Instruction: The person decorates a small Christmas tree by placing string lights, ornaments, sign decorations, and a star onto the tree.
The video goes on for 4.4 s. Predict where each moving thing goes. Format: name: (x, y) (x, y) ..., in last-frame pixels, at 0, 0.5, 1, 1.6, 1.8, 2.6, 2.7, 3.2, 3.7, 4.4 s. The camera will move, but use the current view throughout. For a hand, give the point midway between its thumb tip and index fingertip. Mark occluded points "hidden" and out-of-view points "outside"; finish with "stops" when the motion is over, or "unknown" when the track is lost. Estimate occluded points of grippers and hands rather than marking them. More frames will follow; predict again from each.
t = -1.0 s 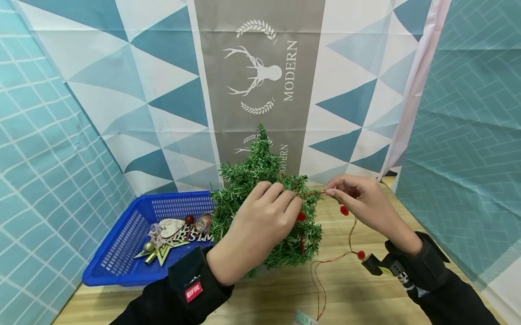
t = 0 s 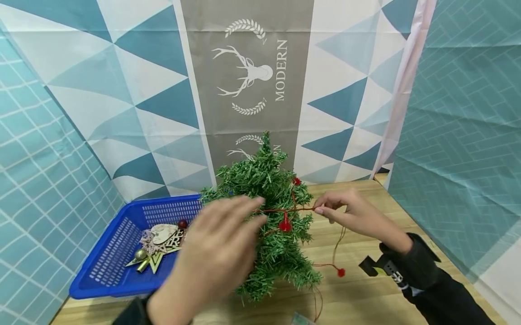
small green Christmas tree: (262, 215) (254, 207) (249, 215) (247, 209) (247, 206) (256, 217) (257, 217) (245, 206) (244, 215) (241, 224)
red string lights with battery box: (300, 209) (306, 217) (307, 223) (314, 218) (316, 220) (308, 213) (307, 211) (329, 218) (331, 218) (297, 233)
left hand: (261, 226) (280, 233) (246, 241) (299, 234) (296, 239) (265, 278) (264, 280) (302, 224) (302, 207) (267, 264)
right hand: (315, 212) (316, 227) (332, 225) (318, 224) (323, 219) (320, 197) (316, 195) (310, 193) (309, 196) (326, 230)

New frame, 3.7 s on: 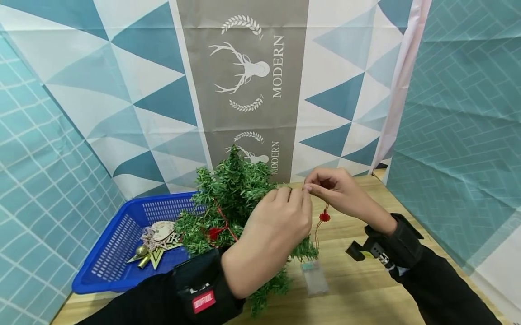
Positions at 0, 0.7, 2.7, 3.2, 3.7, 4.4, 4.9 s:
small green Christmas tree: (238, 212) (234, 221) (237, 231) (258, 208) (252, 188) (251, 189) (254, 194)
red string lights with battery box: (324, 215) (290, 229) (260, 223) (276, 199) (309, 196) (321, 204) (302, 202)
left hand: (295, 204) (258, 260) (238, 301) (236, 293) (280, 250) (296, 193) (259, 217)
right hand: (303, 193) (319, 226) (286, 203) (312, 199) (313, 198) (321, 201) (328, 203)

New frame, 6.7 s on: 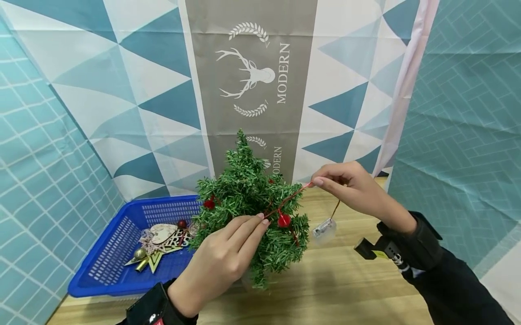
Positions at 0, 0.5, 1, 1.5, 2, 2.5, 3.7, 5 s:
small green Christmas tree: (251, 206) (237, 198) (258, 205) (251, 223) (246, 221) (242, 221) (238, 219) (243, 221)
red string lights with battery box: (287, 201) (323, 234) (307, 219) (303, 240) (291, 233) (283, 213) (280, 223) (272, 199)
left hand: (256, 230) (293, 202) (271, 218) (215, 230) (206, 227) (204, 228) (237, 254) (230, 246)
right hand: (311, 186) (307, 205) (322, 229) (325, 252) (316, 230) (314, 202) (305, 229) (289, 193)

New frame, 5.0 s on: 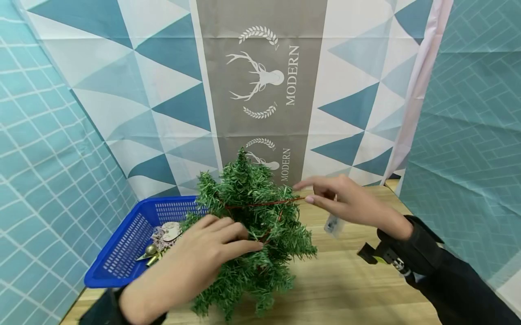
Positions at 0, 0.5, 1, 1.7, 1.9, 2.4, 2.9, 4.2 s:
small green Christmas tree: (252, 224) (253, 213) (258, 220) (247, 210) (249, 208) (260, 219) (261, 219) (251, 219)
red string lights with battery box: (281, 202) (290, 205) (284, 200) (300, 209) (291, 204) (288, 182) (289, 179) (279, 188)
left hand: (240, 248) (262, 231) (230, 223) (271, 221) (261, 226) (213, 233) (202, 213) (236, 308)
right hand: (298, 197) (307, 209) (302, 207) (311, 216) (320, 213) (316, 166) (295, 166) (292, 286)

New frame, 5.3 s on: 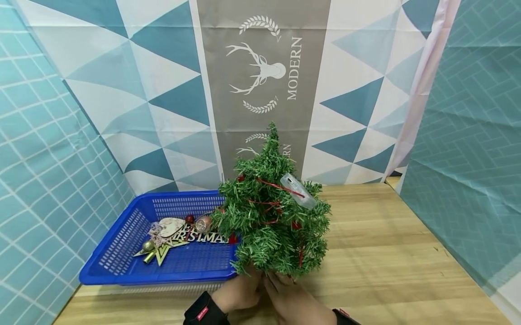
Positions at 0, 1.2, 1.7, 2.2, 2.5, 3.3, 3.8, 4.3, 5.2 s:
large red bauble with gold swirls: (221, 214) (221, 214) (221, 214) (227, 213) (228, 213) (198, 195) (188, 236) (233, 289) (272, 308)
left hand: (259, 282) (259, 283) (196, 229) (220, 212) (221, 217) (195, 196) (186, 240) (229, 291) (274, 309)
right hand: (263, 299) (264, 284) (264, 277) (262, 280) (262, 278) (262, 277) (257, 284) (265, 289) (289, 296)

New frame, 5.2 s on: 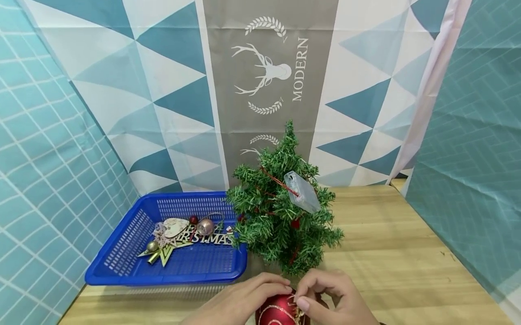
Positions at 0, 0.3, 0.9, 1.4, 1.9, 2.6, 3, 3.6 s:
large red bauble with gold swirls: (279, 313) (281, 321) outside outside outside (247, 285) (244, 278) (245, 278)
left hand: (280, 314) (285, 322) (284, 322) outside (283, 317) (236, 253) (238, 233) (241, 234)
right hand: (296, 302) (295, 311) (292, 318) outside (300, 316) (253, 261) (255, 245) (259, 242)

